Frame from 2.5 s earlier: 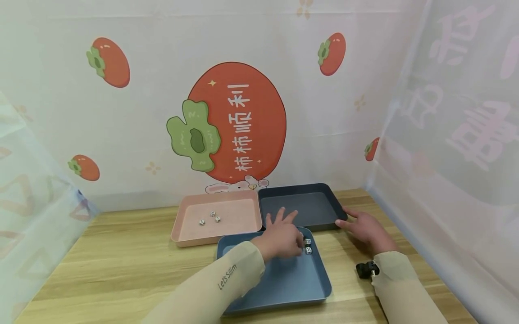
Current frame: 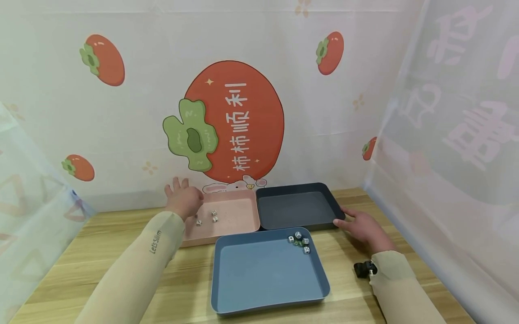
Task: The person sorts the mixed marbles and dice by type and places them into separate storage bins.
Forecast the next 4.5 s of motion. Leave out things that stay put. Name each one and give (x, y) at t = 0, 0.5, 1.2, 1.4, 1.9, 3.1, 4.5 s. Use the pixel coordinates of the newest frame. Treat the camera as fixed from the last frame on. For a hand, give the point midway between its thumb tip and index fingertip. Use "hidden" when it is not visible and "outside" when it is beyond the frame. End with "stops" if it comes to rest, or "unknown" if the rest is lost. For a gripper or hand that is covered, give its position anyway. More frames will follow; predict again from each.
white die: (291, 238) (291, 238) (291, 238) (291, 238) (291, 239) hidden (277, 235)
left hand: (200, 201) (199, 200) (261, 221) (284, 229) (292, 243) (285, 256) (279, 238)

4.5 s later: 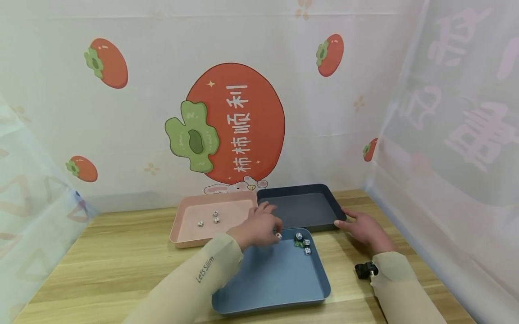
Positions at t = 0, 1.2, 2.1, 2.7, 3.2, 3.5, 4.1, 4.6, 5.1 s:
white die: (278, 236) (215, 204) (203, 223) (204, 227) (204, 227) (204, 227) (204, 227) (204, 227) hidden
left hand: (280, 239) (213, 209) (203, 212) (173, 239) (173, 240) (178, 239) (185, 231) (197, 236) (205, 240)

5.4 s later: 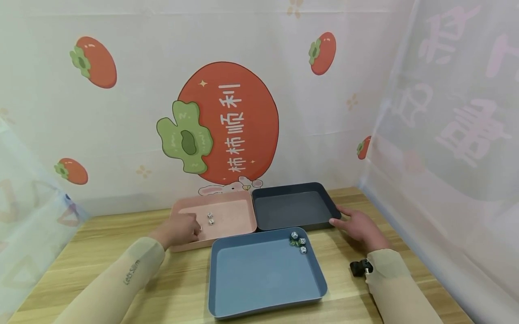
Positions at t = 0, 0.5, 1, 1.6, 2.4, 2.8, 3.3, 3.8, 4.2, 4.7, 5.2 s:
dark glass marble: hidden (251, 231) (251, 231) hidden hidden hidden hidden (249, 230) (256, 208) (271, 203) (272, 201)
left hand: (195, 241) (199, 237) (223, 219) (250, 221) (255, 224) (253, 231) (251, 235) (250, 232) (256, 211) (271, 206) (268, 191)

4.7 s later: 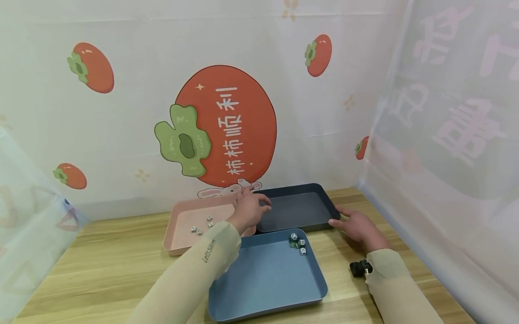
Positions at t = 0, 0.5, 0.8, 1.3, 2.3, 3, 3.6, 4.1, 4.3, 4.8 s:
white die: (302, 251) (302, 251) (302, 251) (302, 251) (301, 255) (298, 250) (232, 215) (189, 226) (186, 230) (184, 241)
left hand: (270, 208) (267, 193) (273, 197) (298, 243) (303, 255) (299, 252) (232, 220) (187, 230) (182, 235) (179, 235)

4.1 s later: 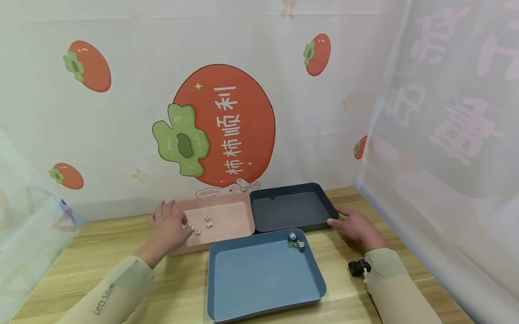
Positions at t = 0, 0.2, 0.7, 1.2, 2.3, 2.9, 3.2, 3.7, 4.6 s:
white die: (187, 226) (184, 230) (182, 241) stops
green glass marble: hidden (291, 244) (291, 244) (291, 244) (291, 244) (287, 243) (284, 245) (277, 233) (264, 212)
left hand: (185, 230) (180, 235) (177, 235) (187, 217) (290, 244) (286, 245) (285, 249) (287, 251) (265, 215)

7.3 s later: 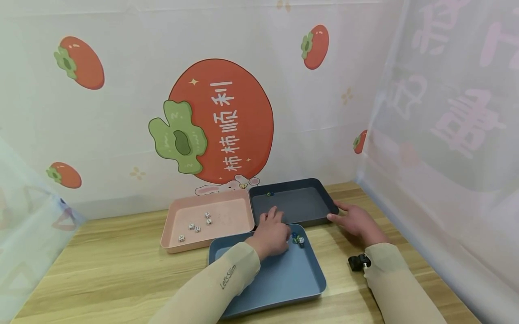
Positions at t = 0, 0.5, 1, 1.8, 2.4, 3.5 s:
left hand: (288, 245) (287, 250) (278, 233) (201, 219) (196, 211) (219, 259)

